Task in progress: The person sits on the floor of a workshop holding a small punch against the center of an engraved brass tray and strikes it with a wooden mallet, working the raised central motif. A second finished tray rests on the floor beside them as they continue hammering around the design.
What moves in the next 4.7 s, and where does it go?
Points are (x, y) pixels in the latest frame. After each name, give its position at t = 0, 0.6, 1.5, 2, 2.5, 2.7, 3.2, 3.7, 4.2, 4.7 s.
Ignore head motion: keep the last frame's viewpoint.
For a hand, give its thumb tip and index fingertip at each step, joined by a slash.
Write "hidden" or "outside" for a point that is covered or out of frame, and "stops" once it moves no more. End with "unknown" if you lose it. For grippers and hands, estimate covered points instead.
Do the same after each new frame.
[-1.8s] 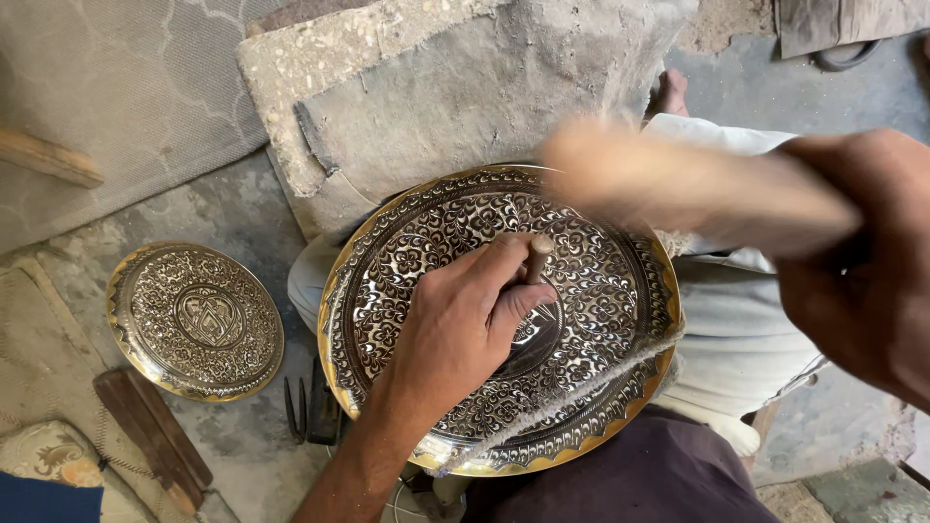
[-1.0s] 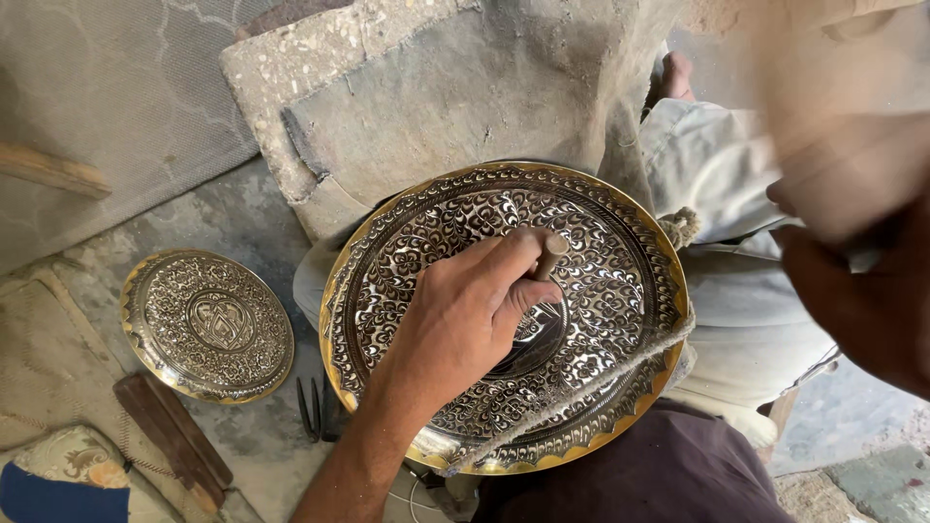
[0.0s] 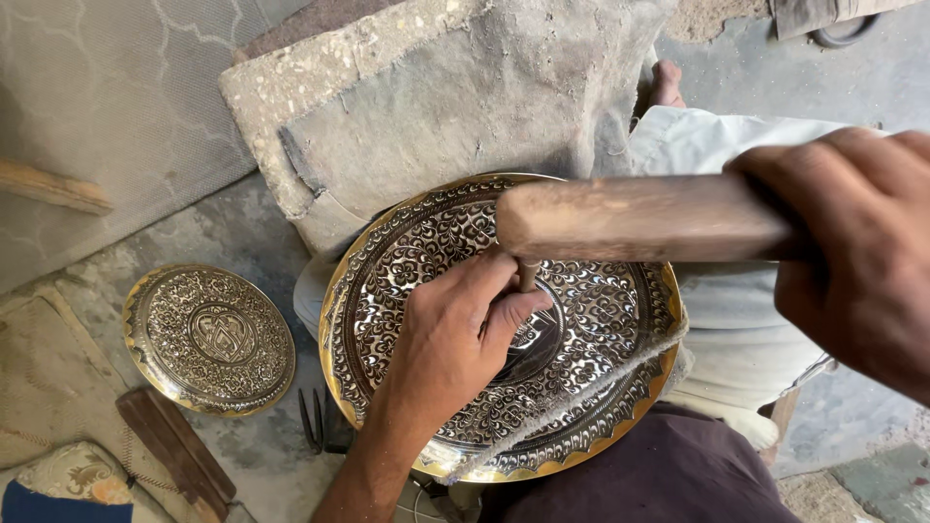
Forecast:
wooden mallet stick: (741, 218) (727, 202) (738, 191) (734, 181) (751, 146) (814, 131) (758, 166) (712, 179) outside (885, 256)
small engraving punch: (527, 275) (525, 272) (521, 277) (518, 276) (510, 273) (510, 274) (503, 278) (496, 274) (320, 363) (361, 368)
large engraved brass tray: (501, 328) (501, 328) (501, 328) (501, 328) (501, 328) (501, 328) (501, 328) (501, 328) (501, 328) (495, 277)
left hand: (548, 296)/(530, 264) (549, 292)/(530, 265) (541, 291)/(524, 259) (539, 292)/(520, 266) (538, 293)/(518, 271) (537, 295)/(511, 277) (532, 290)/(506, 276) (527, 287)/(499, 277) (360, 362)/(323, 351) (388, 374)/(370, 357)
right hand: (806, 239)/(772, 164) (797, 221)/(746, 147) (794, 203)/(744, 139) (802, 186)/(739, 127) (748, 188)/(728, 104) (792, 191)/(731, 134) (760, 180)/(715, 100) (754, 186)/(703, 98) (865, 224)/outside (837, 261)/(845, 260)

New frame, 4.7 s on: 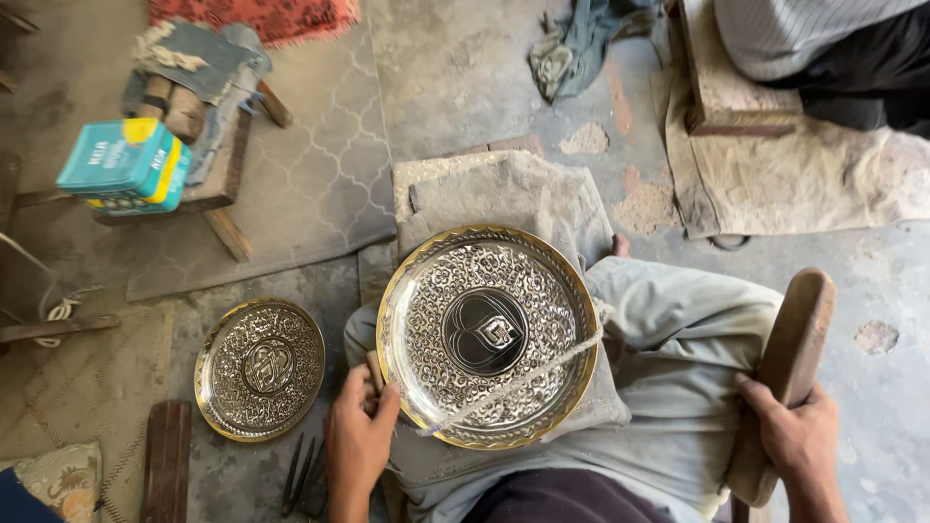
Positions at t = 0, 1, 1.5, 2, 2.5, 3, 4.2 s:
wooden mallet stick: (782, 385) (782, 378) (766, 357) (650, 294) (641, 318) (615, 306) (617, 297)
small engraving punch: (376, 376) (417, 331) (498, 321) (515, 326) (516, 330) (508, 332) (498, 337)
left hand: (394, 384)/(384, 373) (437, 341)/(420, 328) (512, 339)/(504, 310) (517, 345)/(514, 319) (517, 352)/(512, 325) (515, 348)/(508, 319) (509, 350)/(498, 327)
right hand: (747, 384)/(760, 391) (745, 380)/(754, 392) (726, 374)/(752, 358) (651, 320)/(661, 267) (666, 326)/(652, 290) (647, 308)/(630, 263) (657, 304)/(618, 265)

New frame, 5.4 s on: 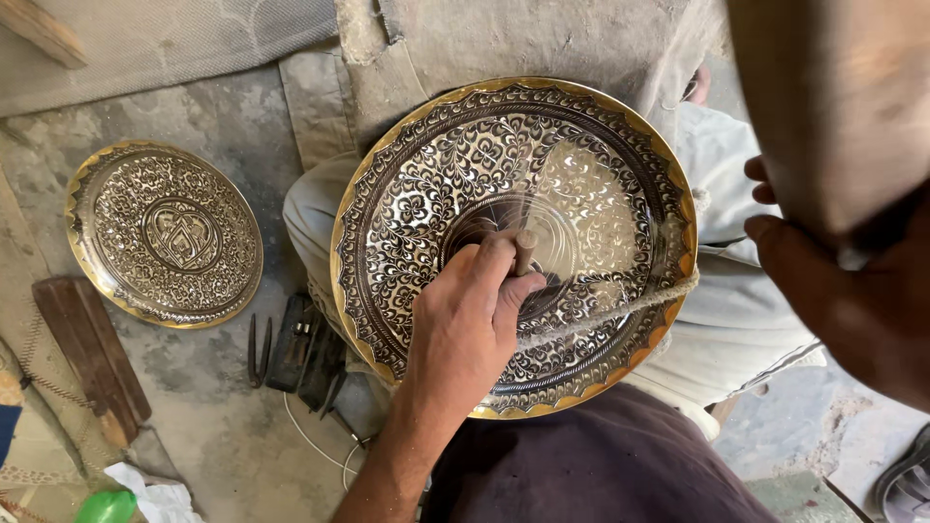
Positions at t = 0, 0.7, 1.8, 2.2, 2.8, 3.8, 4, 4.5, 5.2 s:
wooden mallet stick: (850, 153) (747, 171) (775, 134) (710, 197) (712, 181) (673, 199) (661, 209) outside (833, 278)
small engraving punch: (523, 256) (521, 256) (506, 262) (505, 268) (498, 266) (480, 292) (445, 295) (344, 301) (311, 265)
left hand: (542, 277)/(525, 250) (541, 278)/(514, 250) (530, 274)/(505, 257) (530, 277)/(500, 276) (529, 277)/(500, 273) (521, 279)/(501, 267) (522, 281)/(497, 274) (395, 301)/(368, 298) (348, 278)/(322, 253)
right hand: (759, 213)/(761, 136) (772, 219)/(763, 139) (745, 214)/(772, 101) (762, 214)/(718, 121) (762, 214)/(706, 105) (727, 204)/(675, 122) (733, 212)/(684, 120) (791, 229)/(828, 181) (789, 278)/(815, 274)

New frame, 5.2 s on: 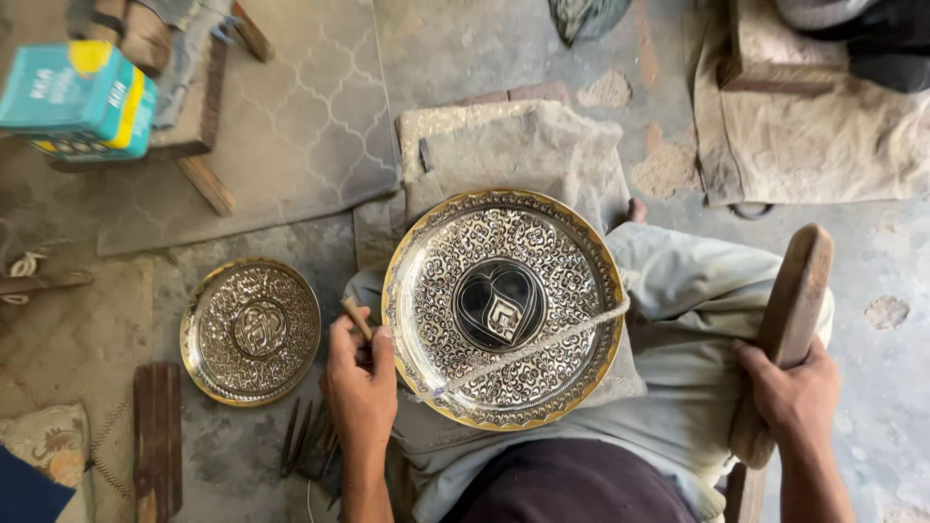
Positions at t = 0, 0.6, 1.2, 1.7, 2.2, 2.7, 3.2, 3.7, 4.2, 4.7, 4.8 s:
wooden mallet stick: (782, 346) (771, 349) (775, 326) (558, 221) (564, 197) (568, 190) (568, 200) (585, 208) (666, 269) (698, 280) (699, 265)
small engraving punch: (359, 321) (366, 292) (465, 290) (464, 303) (466, 312) (474, 314) (472, 321) (476, 319) (492, 272) (515, 282) (516, 283)
left hand: (384, 330)/(367, 315) (386, 302)/(367, 284) (494, 292)/(475, 289) (493, 301)/(474, 304) (492, 307)/(480, 312) (495, 310)/(479, 313) (498, 313)/(482, 312) (501, 313)/(485, 316) (506, 289)/(494, 264) (522, 302)/(519, 277) (520, 304)/(522, 275)
right hand: (745, 348)/(770, 347) (736, 348)/(765, 344) (733, 330)/(764, 322) (573, 239)/(546, 171) (536, 211)/(508, 191) (516, 224)/(505, 201) (515, 233)/(498, 205) (523, 235)/(525, 212) (663, 287)/(667, 237) (682, 295)/(702, 259) (665, 287)/(686, 247)

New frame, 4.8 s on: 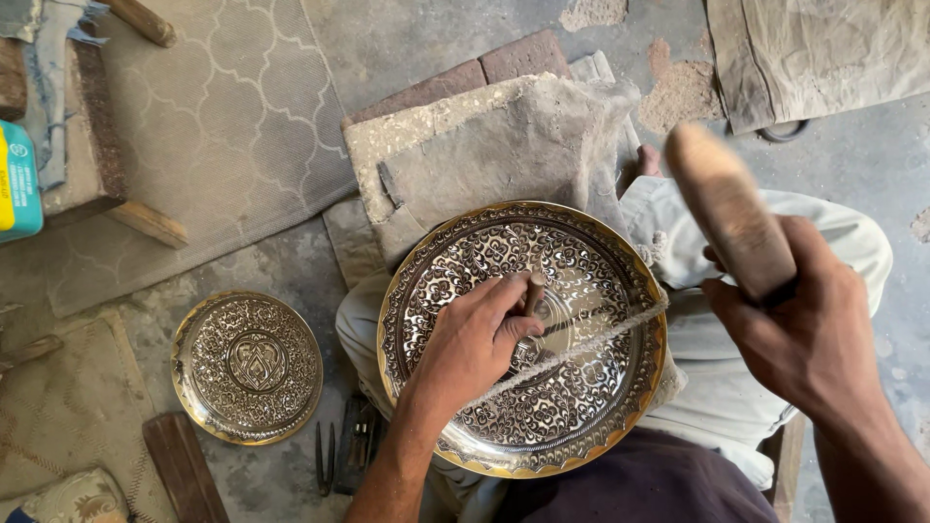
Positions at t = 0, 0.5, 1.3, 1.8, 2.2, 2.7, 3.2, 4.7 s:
wooden mallet stick: (756, 254) (714, 272) (737, 258) (692, 301) (747, 257) (663, 133) (566, 151) (618, 142)
small engraving punch: (532, 296) (535, 306) (530, 313) (445, 316) (456, 280) (487, 267) (471, 285) (481, 311)
left hand: (540, 322)/(537, 285) (541, 325)/(541, 296) (536, 331)/(535, 306) (470, 322)/(452, 309) (481, 285)/(459, 274) (510, 275)/(485, 266) (503, 288)/(479, 291) (508, 306)/(490, 310)
right hand: (714, 284)/(736, 231) (713, 307)/(722, 258) (716, 303)/(710, 239) (687, 353)/(681, 306) (720, 313)/(720, 263) (665, 187)/(661, 119) (592, 159)/(548, 136) (561, 190)/(541, 158)

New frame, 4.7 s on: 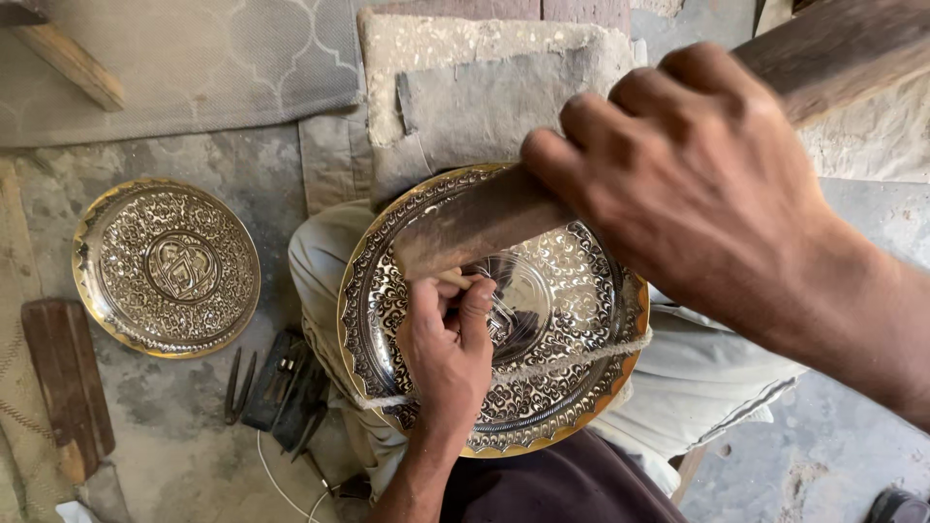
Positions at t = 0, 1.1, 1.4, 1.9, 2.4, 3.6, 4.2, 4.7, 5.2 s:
wooden mallet stick: (668, 138) (609, 168) (660, 165) (672, 161) (676, 175) (674, 176) (735, 191) (785, 312) (770, 281)
small engraving punch: (458, 279) (460, 288) (465, 291) (465, 288) (470, 299) (499, 287) (512, 286) (424, 248) (513, 247)
left hand: (489, 281)/(466, 281) (494, 289)/(472, 290) (496, 292)/(474, 288) (494, 293)/(474, 295) (502, 298)/(480, 302) (523, 299)/(502, 298) (532, 298)/(514, 279) (464, 260)/(446, 257) (520, 272)/(518, 222)
right hand: (589, 173)/(579, 131) (611, 187)/(571, 104) (592, 177)/(571, 145) (593, 179)/(583, 154) (593, 188)/(574, 154) (692, 210)/(640, 140) (711, 221)/(700, 159) (742, 322)/(761, 271) (719, 332)/(766, 275)

